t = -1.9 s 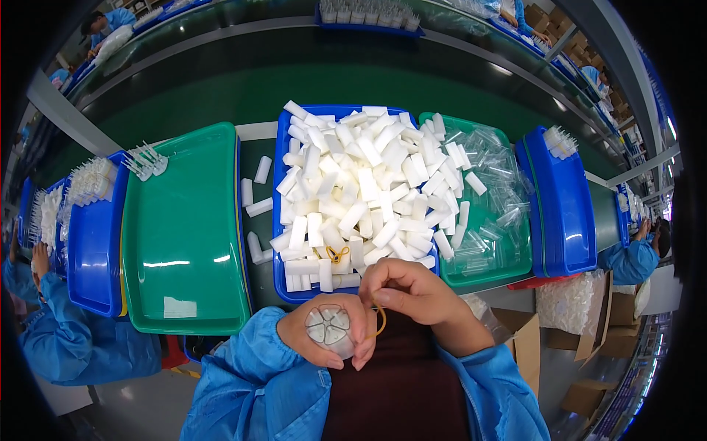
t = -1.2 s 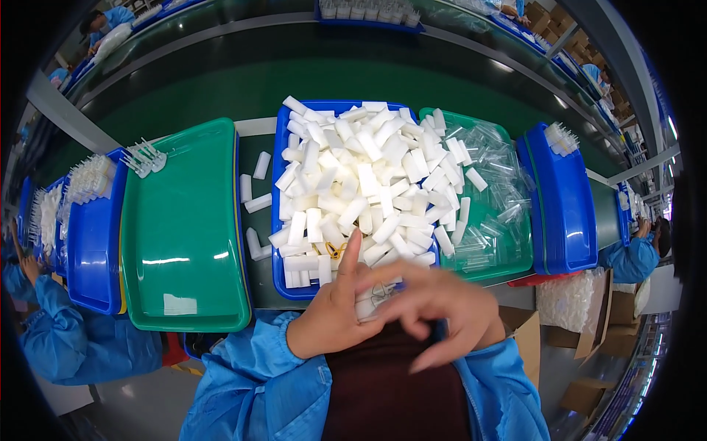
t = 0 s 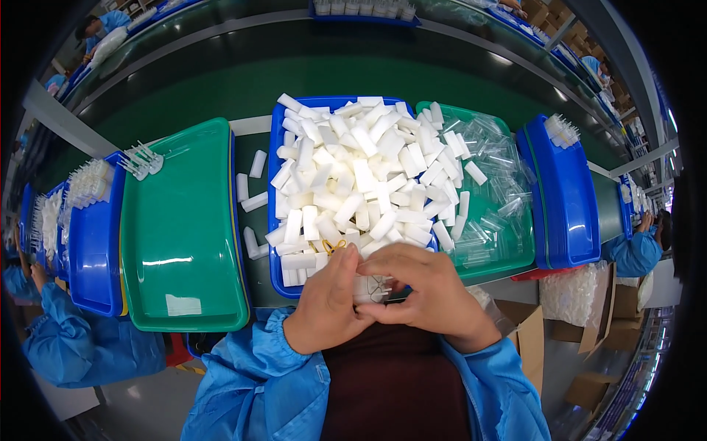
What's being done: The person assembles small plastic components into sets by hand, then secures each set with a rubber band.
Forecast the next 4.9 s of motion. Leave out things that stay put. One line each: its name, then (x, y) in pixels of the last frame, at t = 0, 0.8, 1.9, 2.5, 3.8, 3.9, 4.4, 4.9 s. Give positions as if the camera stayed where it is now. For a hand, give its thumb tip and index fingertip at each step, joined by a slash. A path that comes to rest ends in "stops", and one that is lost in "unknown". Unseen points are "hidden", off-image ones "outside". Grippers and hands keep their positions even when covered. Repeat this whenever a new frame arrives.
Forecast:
round bundle of white foam pieces on a plastic holder: (370, 289) (365, 281) (363, 274) (370, 268) stops
yellow rubber band: (378, 289) (367, 288) (365, 279) (367, 273) stops
left hand: (376, 301)/(349, 244) (353, 263)/(373, 241) (356, 269)/(376, 242) (346, 253)/(373, 234) (352, 254)/(378, 236) (355, 259)/(377, 237) (351, 257)/(383, 244) (343, 255)/(380, 246)
right hand: (367, 310)/(360, 269) (370, 305)/(363, 251) (369, 297)/(366, 246) (368, 294)/(371, 243) (367, 289)/(373, 237) (366, 296)/(369, 241) (366, 299)/(376, 238) (365, 304)/(379, 236)

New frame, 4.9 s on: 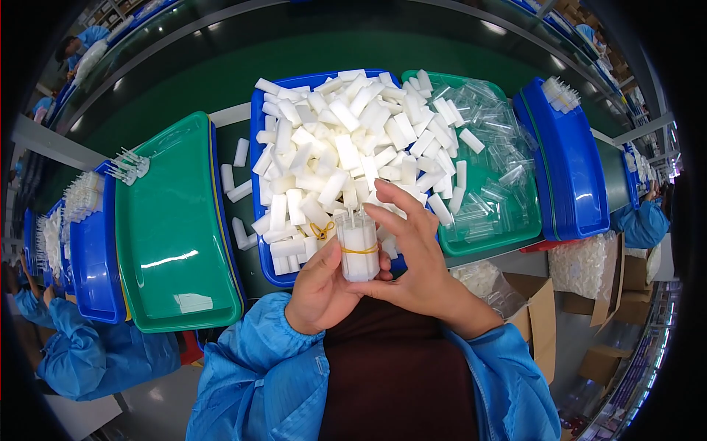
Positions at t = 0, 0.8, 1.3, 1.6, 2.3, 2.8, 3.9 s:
round bundle of white foam pieces on a plastic holder: (359, 250) (388, 272) (405, 274) (562, 199) (571, 112) (563, 103) (576, 100)
yellow rubber band: (360, 250) (365, 269) hidden hidden hidden hidden hidden
white pronged plastic holder: (140, 165) (140, 165) (140, 165) (140, 165) (140, 165) (140, 165) (148, 202)
left hand: (331, 237)/(371, 225) (377, 297)/(383, 236) (384, 299)/(383, 240) (336, 322)/(340, 285) (203, 281)/(203, 259) (163, 262)/(163, 249) (154, 206)/(150, 195)
right hand: (359, 288)/(365, 214) (368, 316)/(369, 242) (383, 299)/(392, 274) (535, 210)/(547, 185) (572, 106)/(575, 114) (565, 110)/(567, 103) (372, 177)/(385, 163)

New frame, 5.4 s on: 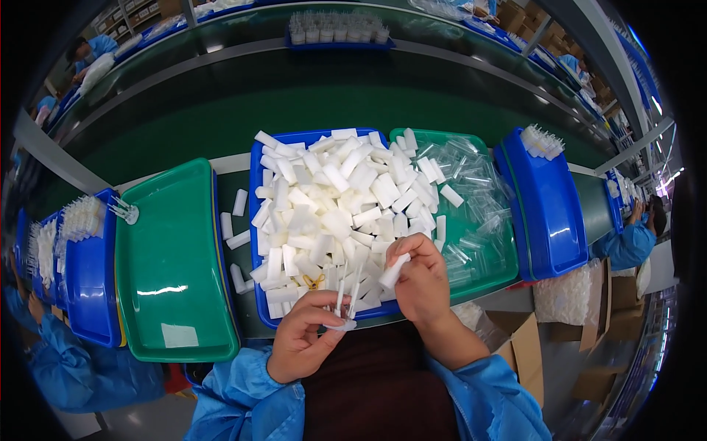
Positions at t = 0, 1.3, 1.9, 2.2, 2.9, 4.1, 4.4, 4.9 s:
white pronged plastic holder: (341, 318) (343, 318) (308, 323) (292, 324) (341, 322) stops
white foam piece: (394, 270) (370, 300) (327, 303) (311, 302) (362, 306) hidden hidden hidden
white foam piece: hidden (364, 290) (314, 303) (298, 302) (352, 304) hidden hidden hidden
white foam piece: hidden hidden hidden (327, 241) (396, 245) (357, 292) (358, 303) (353, 303)
left hand: (343, 332)/(333, 322) (341, 328)/(338, 317) (312, 333)/(302, 326) (299, 332)/(285, 324) (338, 333)/(338, 322) (344, 330)/(358, 325) (342, 327)/(344, 318) (340, 329)/(341, 319)
right hand: (398, 267)/(400, 251) (383, 286)/(378, 277) (321, 264)/(338, 230) (312, 252)/(328, 226) (382, 244)/(388, 221) (372, 283)/(363, 266) (375, 294)/(362, 279) (376, 234)/(368, 202)

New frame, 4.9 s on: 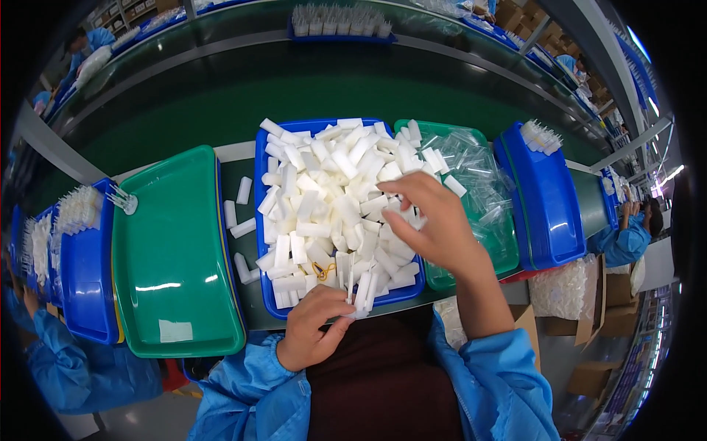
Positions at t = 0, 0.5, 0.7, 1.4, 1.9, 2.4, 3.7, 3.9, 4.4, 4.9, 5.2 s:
white foam piece: hidden (344, 165) (357, 170) (379, 251) (371, 265) (368, 278) (367, 295) (367, 299) (368, 297) (372, 295) (377, 298)
white foam piece: hidden hidden hidden hidden hidden hidden hidden hidden (369, 168) (394, 206) (377, 246)
left hand: (349, 318)/(351, 308) (345, 322)/(346, 311) (348, 321)/(348, 309) (350, 325)/(367, 320) (351, 325)/(368, 319) (353, 324)/(369, 320) (352, 321)/(353, 316) (353, 323)/(355, 318) (356, 326)/(360, 319) (355, 325)/(368, 322) (356, 326)/(371, 325)
right hand: (387, 222)/(379, 189) (348, 180)/(344, 161) (361, 180)/(352, 168) (389, 247)/(376, 228) (382, 258)/(373, 237) (381, 266)/(374, 249) (386, 207)/(377, 186) (386, 173)/(372, 160) (375, 172)/(364, 161) (398, 211)/(372, 189) (390, 249)/(369, 226)

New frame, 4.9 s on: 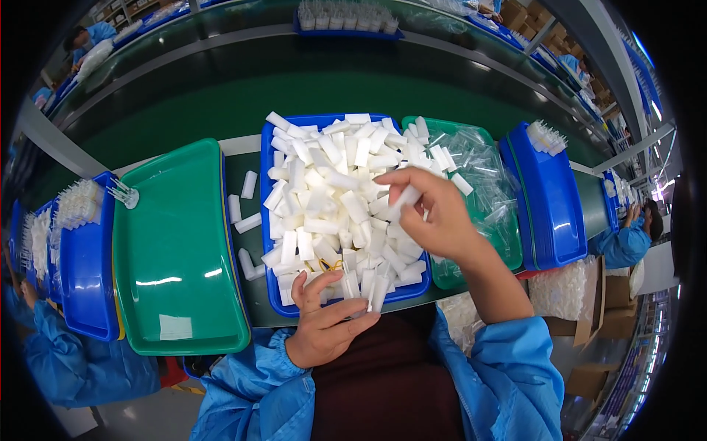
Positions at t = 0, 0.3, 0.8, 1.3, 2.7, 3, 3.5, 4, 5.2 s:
white foam piece: (403, 203) (386, 243) (383, 267) (380, 287) (378, 293) (380, 293) (381, 297) hidden hidden
white foam piece: hidden hidden hidden hidden (382, 209) (380, 248) (378, 266) (372, 287) hidden
left hand: (362, 322)/(375, 319) (362, 323)/(378, 323) (361, 321)/(375, 319) (361, 320)/(373, 316) (358, 321)/(366, 318) (358, 318)/(372, 320) (360, 320)/(371, 318) (358, 318)/(369, 317) (380, 305)/(385, 283)
right hand: (407, 207)/(381, 185) (399, 246)/(378, 222) (398, 262)/(380, 250) (390, 291)/(384, 277) (382, 221)/(383, 206) (399, 249)/(393, 241) (401, 273)/(391, 263) (393, 294)/(391, 282) (392, 301)/(400, 287)

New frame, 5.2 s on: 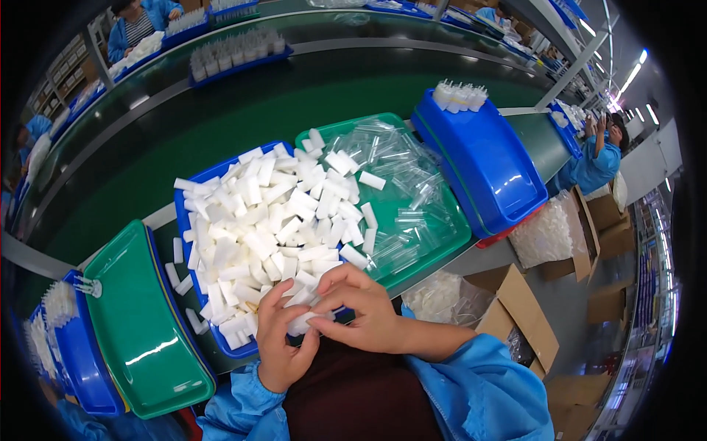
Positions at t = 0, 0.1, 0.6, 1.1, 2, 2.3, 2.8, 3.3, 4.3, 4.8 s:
white pronged plastic holder: (298, 323) (300, 321) (278, 324) (270, 312) (273, 313) (272, 314) (278, 313) (280, 311) (284, 328) (293, 330)
clear plastic tube: hidden hidden hidden (341, 245) (299, 291) (299, 292) (301, 295) (303, 294) (298, 313) hidden
left hand: (315, 328)/(307, 307) (316, 326)/(308, 308) (294, 330)/(286, 317) (288, 314)/(278, 296) (289, 313)/(280, 297) (284, 310)/(281, 299) (291, 316)/(288, 303) (292, 315)/(286, 300) (303, 373)/(256, 312) (308, 336)/(297, 319)
right hand: (316, 324)/(317, 309) (323, 321)/(320, 305) (413, 197)/(404, 179) (358, 235)/(349, 209) (315, 287)/(306, 270) (317, 289)/(309, 273) (320, 291)/(313, 274) (320, 292)/(313, 276) (315, 337)/(312, 324) (326, 332)/(320, 321)

